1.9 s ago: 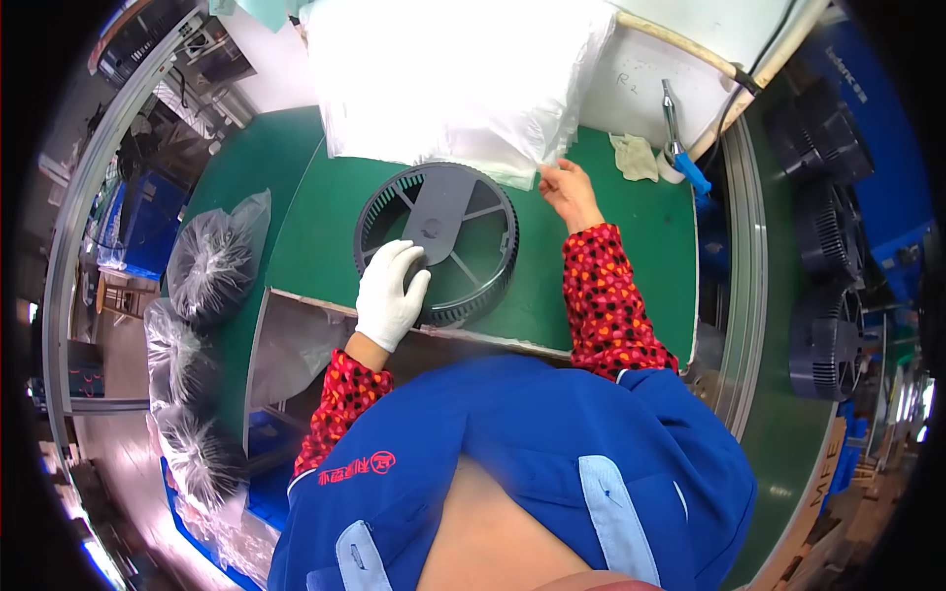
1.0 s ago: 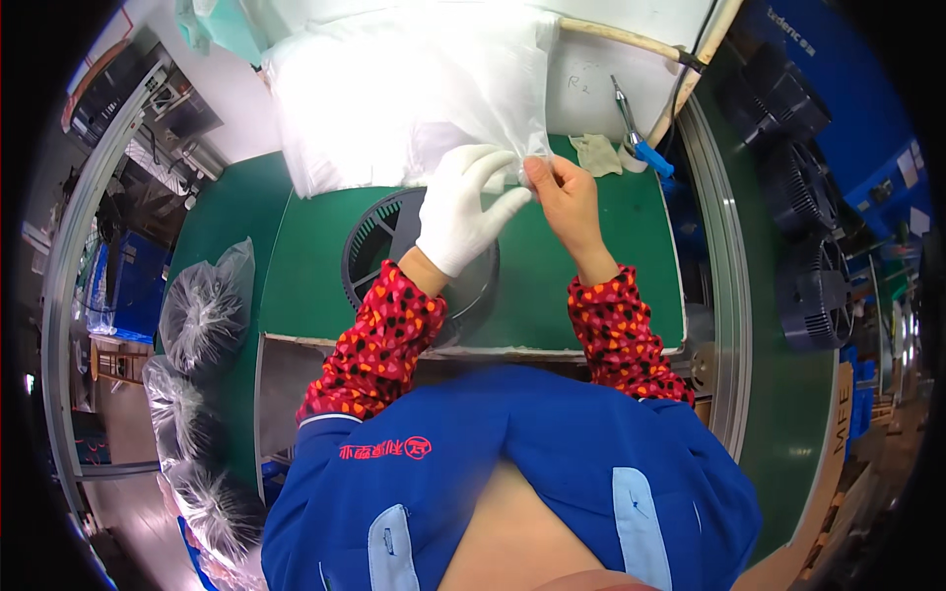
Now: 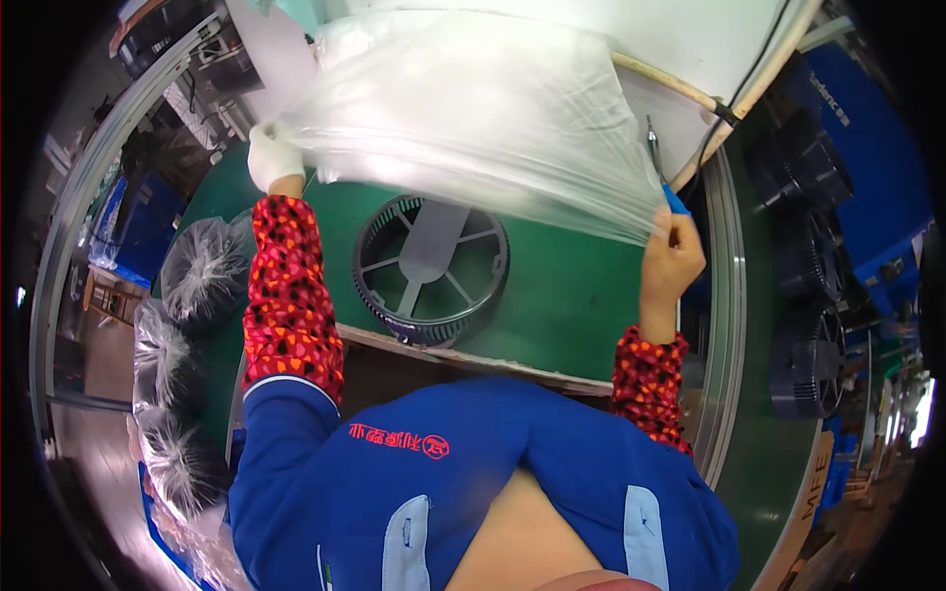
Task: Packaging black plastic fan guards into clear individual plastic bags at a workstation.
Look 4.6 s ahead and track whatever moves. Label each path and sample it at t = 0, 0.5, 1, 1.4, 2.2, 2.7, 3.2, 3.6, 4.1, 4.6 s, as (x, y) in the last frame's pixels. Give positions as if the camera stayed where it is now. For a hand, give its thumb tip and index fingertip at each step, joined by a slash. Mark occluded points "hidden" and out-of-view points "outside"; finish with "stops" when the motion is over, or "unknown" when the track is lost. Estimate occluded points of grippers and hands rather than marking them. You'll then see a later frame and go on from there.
black plastic fan guard: (430, 267) (430, 267) (430, 267) (430, 267) (411, 267) (412, 241) (387, 238) stops
clear plastic bag: (466, 133) (425, 156) (472, 154) (471, 223) (437, 239) (403, 265) (414, 253) (415, 254) (398, 260) (388, 238)
left hand: (290, 124)/(282, 120) (283, 174)/(295, 163) (383, 225)/(386, 206) (359, 271)/(366, 264) (361, 274)/(362, 266) (308, 329)/(320, 313) (383, 303)/(377, 259) (404, 296)/(401, 281) (343, 246)/(341, 242) (457, 271)/(460, 232)
right hand: (658, 204)/(657, 224) (549, 211)/(551, 214) (515, 211)/(521, 212) (541, 286)/(534, 276) (490, 243)/(491, 235) (465, 230)/(470, 227) (506, 301)/(518, 263) (517, 311)/(514, 292) (529, 308)/(503, 290) (444, 213)/(429, 193)

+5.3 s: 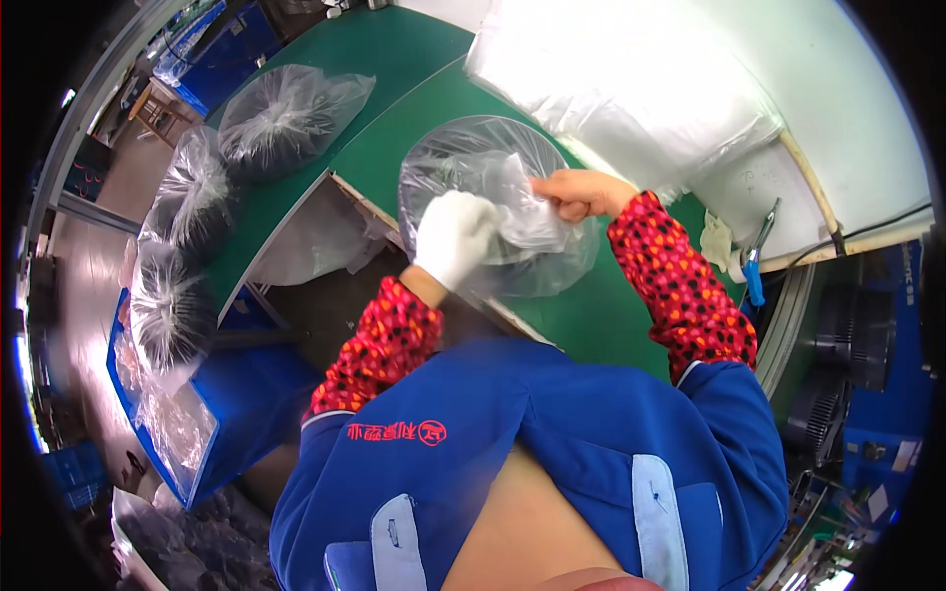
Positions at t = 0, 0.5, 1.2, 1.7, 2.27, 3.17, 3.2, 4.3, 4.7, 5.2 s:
black plastic fan guard: (485, 189) (501, 184) (476, 187) (470, 183) (469, 176) (465, 174) (466, 173) (496, 164) (497, 167) (499, 172)
clear plastic bag: (495, 204) (486, 195) (466, 204) (468, 191) (459, 183) (459, 186) (459, 185) (487, 171) (492, 175) (496, 181)
left hand: (491, 224)/(492, 211) (359, 113)/(369, 119) (378, 161)/(394, 148) (444, 119)/(431, 102) (404, 76)/(387, 89) (420, 140)/(427, 105) (414, 139)/(422, 104) (424, 93)/(436, 84) (498, 217)/(506, 208) (513, 245)/(508, 221)
right hand: (529, 185)/(552, 200) (515, 211)/(514, 216) (517, 262)/(515, 223) (479, 251)/(481, 230) (468, 251)/(477, 228) (466, 251)/(472, 231) (466, 250)/(472, 231) (497, 231)/(497, 217) (484, 233)/(492, 222) (554, 155)/(563, 131)

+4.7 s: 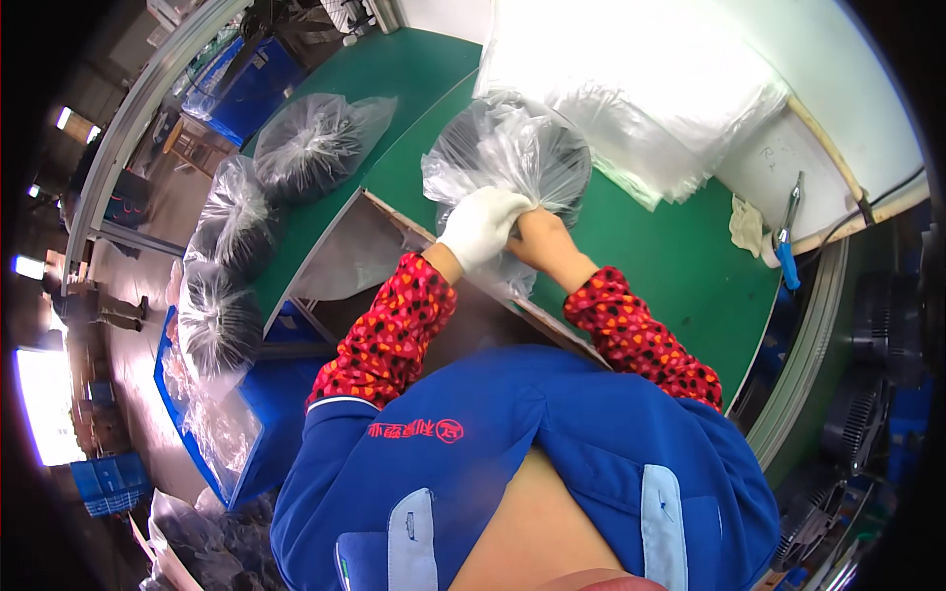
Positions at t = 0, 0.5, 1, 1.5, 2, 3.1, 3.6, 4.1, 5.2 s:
black plastic fan guard: (513, 170) (515, 174) (511, 175) (503, 174) (510, 179) (469, 167) (388, 139) (374, 126) (374, 126)
clear plastic bag: (507, 177) (513, 183) (506, 184) (503, 183) (510, 187) (470, 173) (391, 141) (378, 126) (378, 126)
left hand: (519, 217)/(526, 208) (537, 244)/(531, 221) (529, 235)/(529, 219) (528, 252)/(530, 224) (493, 189)/(483, 179) (508, 218)/(506, 207) (419, 139)/(396, 117) (466, 124)/(461, 98) (658, 235)/(664, 225)
right hand: (510, 235)/(517, 224) (563, 151)/(568, 128) (548, 269)/(554, 266) (559, 226)/(551, 216) (547, 208)/(550, 212) (565, 228)/(550, 198) (610, 295)/(611, 278) (803, 488)/(808, 483) (786, 564)/(794, 562)

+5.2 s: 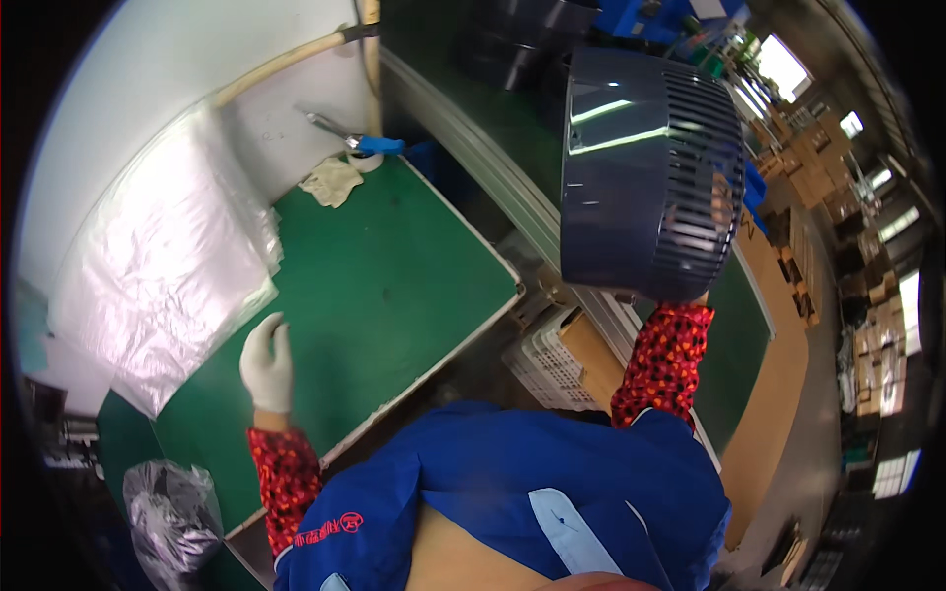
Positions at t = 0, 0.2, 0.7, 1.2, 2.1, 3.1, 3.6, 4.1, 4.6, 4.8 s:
black plastic fan guard: (650, 174) (510, 175) (263, 271) (239, 380) (288, 343) (310, 404) (315, 398) (304, 384) (290, 389) (290, 389)
clear plastic bag: hidden hidden hidden hidden hidden hidden hidden (179, 266) (163, 267) (158, 269)
left hand: (281, 328)/(275, 316) (336, 341)/(336, 326) (296, 395)/(294, 357) (214, 361)/(210, 327) (203, 395)/(216, 347) (267, 484)/(280, 454) (272, 468)/(280, 448) (251, 456)/(252, 450) (210, 413)/(203, 404) (205, 403)/(204, 393)
right hand: (702, 212)/(704, 203) (615, 164)/(593, 158) (341, 215)/(333, 216) (208, 209)/(178, 224) (258, 213)/(258, 229) (342, 183)/(348, 179) (265, 282)/(267, 274) (249, 273)/(256, 268) (241, 249)/(244, 247) (238, 237)/(241, 238)

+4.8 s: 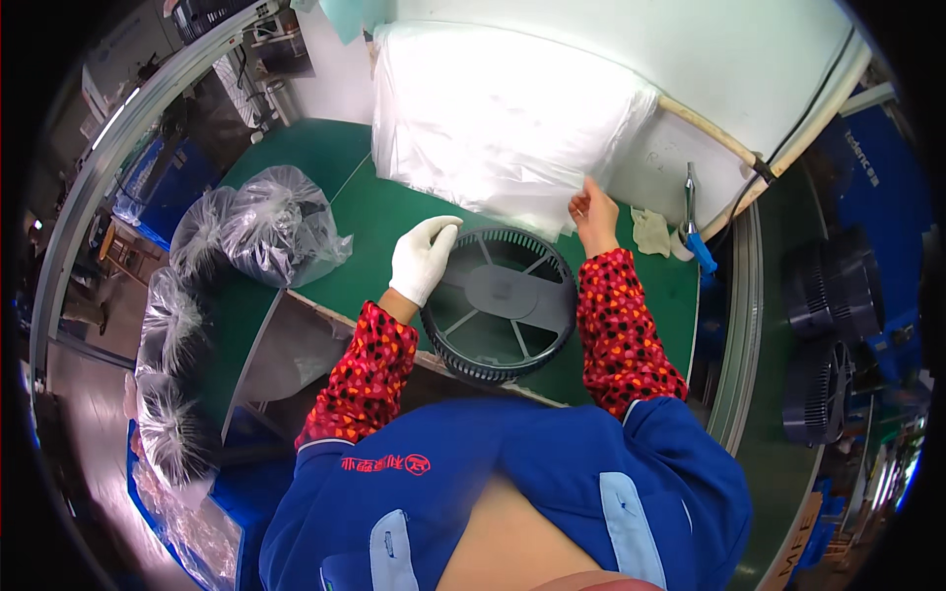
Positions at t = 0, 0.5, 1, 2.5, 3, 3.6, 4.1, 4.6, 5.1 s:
black plastic fan guard: (498, 303) (498, 303) (498, 303) (498, 303) (498, 303) (498, 303) (498, 303) (492, 315) (475, 284)
clear plastic bag: (510, 126) (515, 120) (522, 113) (479, 142) (533, 165) (522, 251) (504, 277) (496, 262) (495, 216)
left hand: (451, 230)/(454, 224) (492, 208)/(495, 203) (556, 158)/(552, 147) (350, 172)/(361, 187) (412, 262)/(416, 262) (402, 293)/(413, 292) (411, 329)/(418, 313) (428, 321)/(430, 308) (395, 291)/(395, 289)
right hand: (581, 187)/(582, 190) (561, 194)/(555, 197) (561, 141)/(564, 173) (626, 178)/(610, 198) (582, 246)/(572, 242) (619, 302)/(599, 303) (620, 298)/(611, 281) (513, 270)/(520, 270) (520, 216)/(531, 225)

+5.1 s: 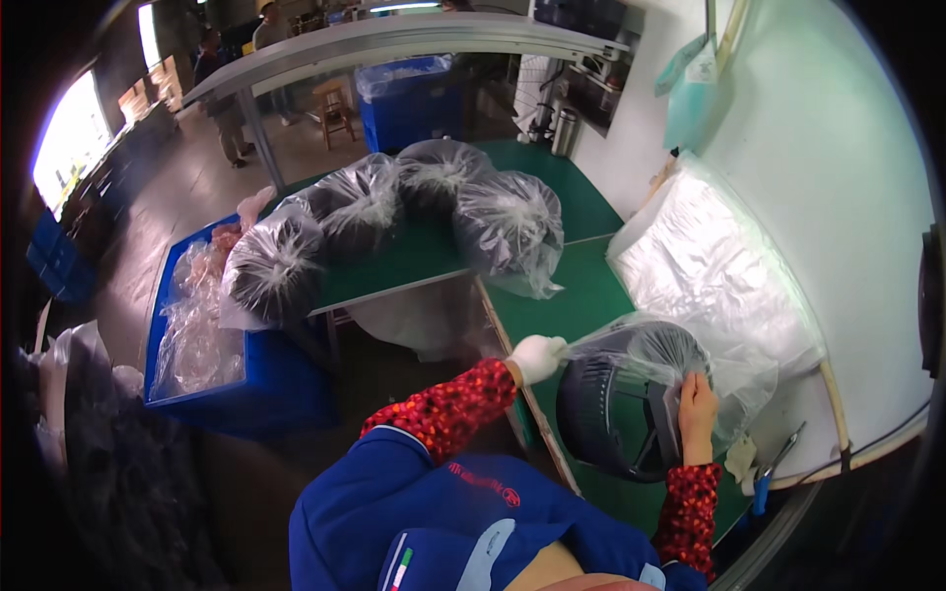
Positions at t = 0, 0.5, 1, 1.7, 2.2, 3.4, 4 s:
black plastic fan guard: (633, 399) (628, 389) (618, 347) (618, 347) (618, 347) (603, 348) (602, 341)
clear plastic bag: (673, 362) (616, 388) (633, 392) (614, 379) (633, 386) (606, 354) (606, 346)
left hand: (558, 352)/(558, 350) (559, 449)/(558, 449) (580, 424)/(599, 414) (603, 390)/(608, 382) (610, 378)/(617, 353) (587, 416)/(609, 382) (602, 398)/(600, 389)
right hand: (690, 376)/(688, 387) (662, 369)/(665, 373) (624, 477)/(654, 464) (591, 532)/(591, 524) (676, 477)/(677, 465) (607, 383)/(601, 384) (621, 404)/(628, 382)

